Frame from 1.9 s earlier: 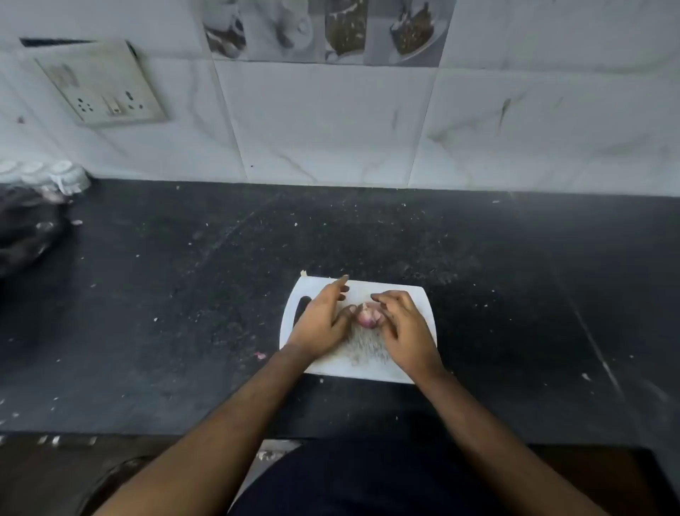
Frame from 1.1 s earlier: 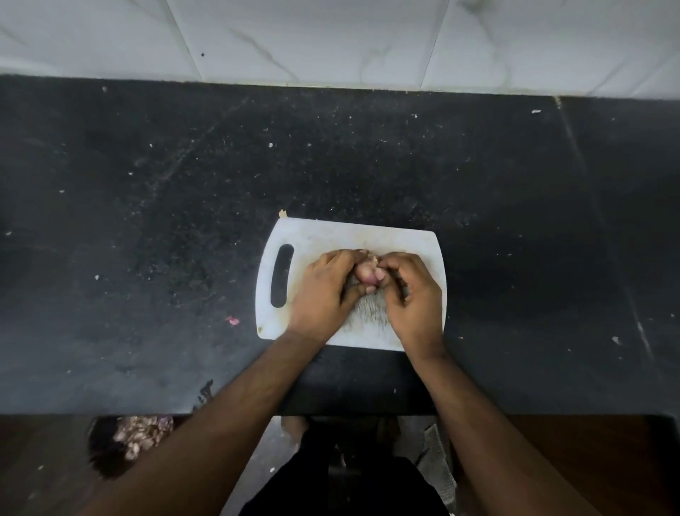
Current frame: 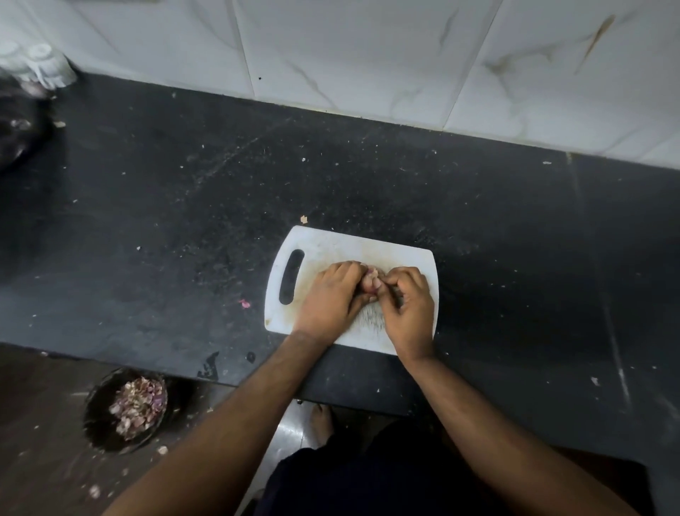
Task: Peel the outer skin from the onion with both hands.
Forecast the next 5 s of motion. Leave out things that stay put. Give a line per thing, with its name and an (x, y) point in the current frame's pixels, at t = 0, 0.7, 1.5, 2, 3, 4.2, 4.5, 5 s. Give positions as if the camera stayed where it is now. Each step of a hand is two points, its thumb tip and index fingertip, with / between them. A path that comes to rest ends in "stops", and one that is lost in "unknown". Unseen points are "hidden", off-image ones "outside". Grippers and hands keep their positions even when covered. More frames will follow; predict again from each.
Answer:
small red onion: (370, 281) (372, 279) (366, 287) (370, 288) (365, 290) (369, 290) stops
left hand: (375, 293)/(364, 275) (376, 290)/(363, 266) (370, 298)/(367, 263) (358, 305)/(369, 262) (371, 305)/(365, 280) (377, 305)/(358, 292) (377, 305)/(365, 293) (375, 304)/(371, 285)
right hand: (379, 283)/(382, 284) (391, 275)/(385, 273) (379, 284)/(375, 279) (379, 281)/(378, 276) (383, 287)/(376, 288) (405, 278)/(398, 281) (424, 283)/(414, 274) (384, 285)/(379, 285)

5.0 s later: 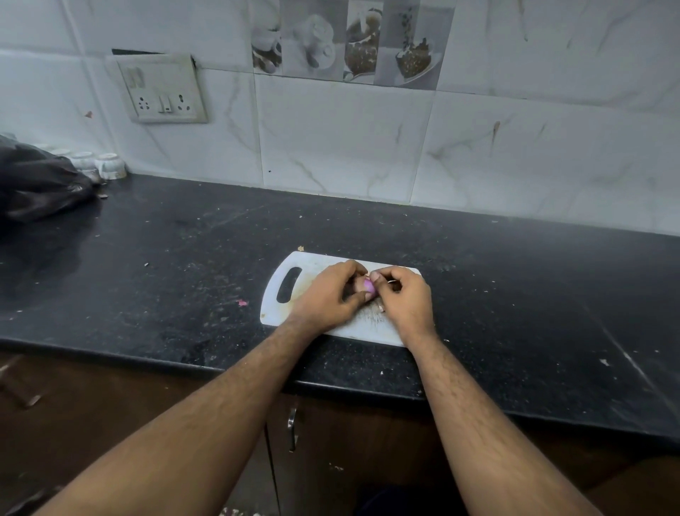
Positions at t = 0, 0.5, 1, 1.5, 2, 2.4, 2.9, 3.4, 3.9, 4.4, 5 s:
small red onion: (365, 285) (361, 287) (362, 290) (365, 290) (363, 292) (363, 293) (365, 294) (361, 292) (360, 290) (356, 289) (353, 294)
left hand: (369, 292)/(364, 278) (365, 291)/(362, 280) (368, 294)/(361, 283) (369, 294)/(364, 283) (359, 294)/(367, 281) (362, 295)/(362, 289) (365, 300)/(361, 290) (364, 296)/(364, 271) (354, 299)/(359, 275) (360, 300)/(355, 276) (353, 304)/(352, 282)
right hand: (375, 274)/(371, 277) (375, 281)/(373, 283) (374, 283)/(373, 282) (384, 279)/(379, 280) (372, 286)/(370, 283) (373, 286)/(369, 281) (376, 285)/(373, 283) (370, 284)/(371, 284) (386, 285)/(377, 271) (369, 287)/(366, 282) (365, 291)/(364, 287)

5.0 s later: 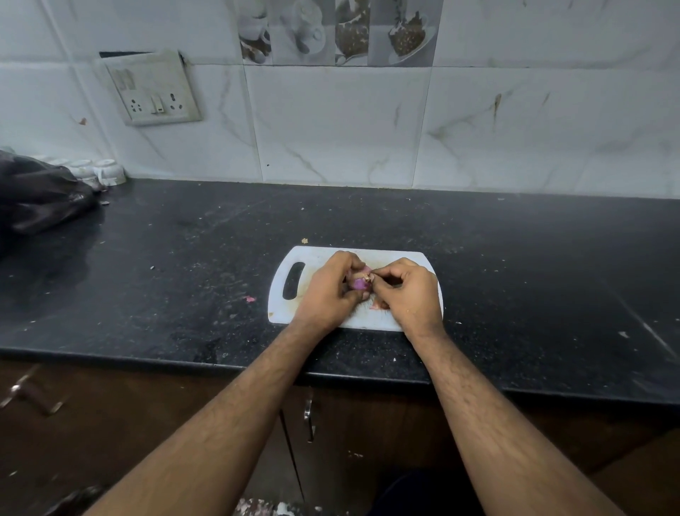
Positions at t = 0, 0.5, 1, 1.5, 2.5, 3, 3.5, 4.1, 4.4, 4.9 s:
left hand: (362, 293)/(359, 271) (368, 291)/(360, 270) (359, 287)/(365, 262) (364, 286)/(359, 261) (377, 274)/(366, 258) (367, 289)/(365, 258) (365, 295)/(367, 261) (376, 291)/(363, 262) (379, 297)/(365, 268) (368, 281)/(356, 270)
right hand: (372, 279)/(371, 275) (392, 274)/(391, 273) (380, 270)/(376, 275) (375, 270)/(369, 262) (391, 268)/(385, 270) (375, 276)/(373, 279) (375, 277)/(369, 282) (396, 266)/(388, 271) (368, 277)/(367, 268) (402, 270)/(398, 271)

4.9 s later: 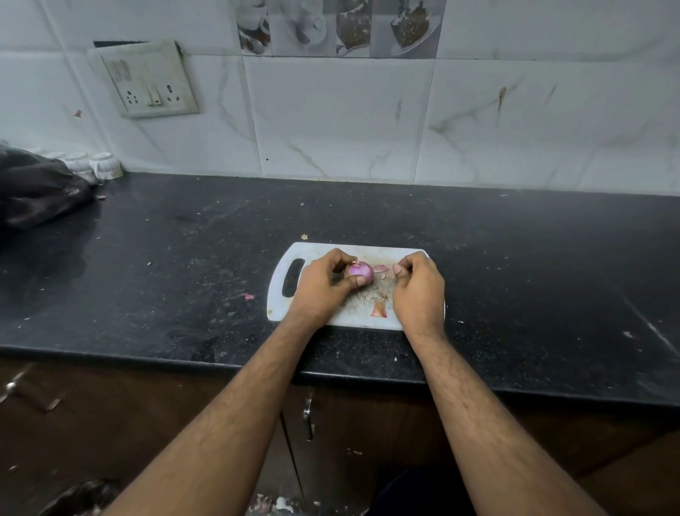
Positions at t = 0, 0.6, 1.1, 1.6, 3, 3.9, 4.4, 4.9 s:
right hand: (404, 267)/(399, 268) (384, 268)/(381, 269) (402, 270)/(393, 258) (381, 269)/(374, 268) (368, 271)/(366, 265) (372, 276)/(367, 274) (389, 277)/(387, 266) (373, 276)/(369, 270)

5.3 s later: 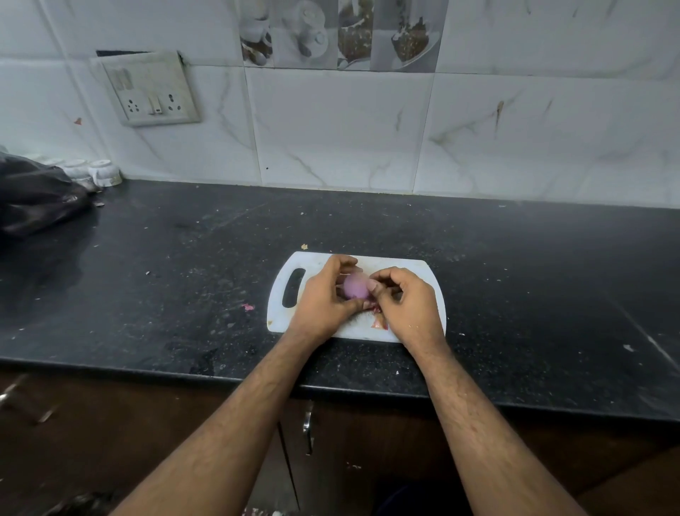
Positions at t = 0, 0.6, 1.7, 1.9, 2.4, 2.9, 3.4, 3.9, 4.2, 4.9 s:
left hand: (372, 303)/(356, 265) (371, 311)/(358, 276) (369, 295)/(357, 278) (369, 297)/(362, 274) (375, 299)/(360, 278) (370, 304)/(358, 271) (362, 302)/(362, 273) (366, 312)/(366, 276) (371, 303)/(362, 268) (366, 306)/(354, 265)
right hand: (372, 282)/(370, 280) (373, 289)/(371, 285) (377, 272)/(376, 271) (367, 276)/(373, 280) (397, 275)/(396, 279) (369, 279)/(372, 274) (367, 284)/(370, 282) (375, 290)/(373, 288) (378, 286)/(377, 285) (370, 281)/(371, 277)

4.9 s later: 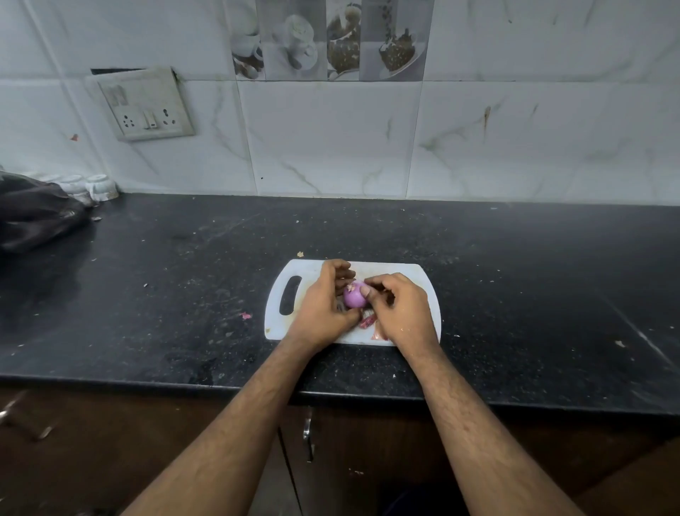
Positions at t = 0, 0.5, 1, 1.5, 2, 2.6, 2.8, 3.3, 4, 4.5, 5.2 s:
left hand: (362, 311)/(349, 271) (363, 299)/(355, 274) (363, 299)/(361, 270) (359, 303)/(361, 276) (360, 303)/(358, 271) (368, 304)/(362, 277) (365, 308)/(361, 279) (367, 306)/(362, 275) (365, 306)/(365, 276) (347, 305)/(364, 273) (359, 289)/(364, 273)
right hand: (366, 286)/(366, 282) (385, 281)/(375, 271) (366, 281)/(369, 276) (368, 283)/(373, 292) (386, 284)/(390, 301) (366, 289)/(369, 289) (369, 287)/(368, 288) (403, 281)/(397, 281) (379, 281)/(379, 300) (396, 277)/(394, 298) (367, 286)/(374, 302)

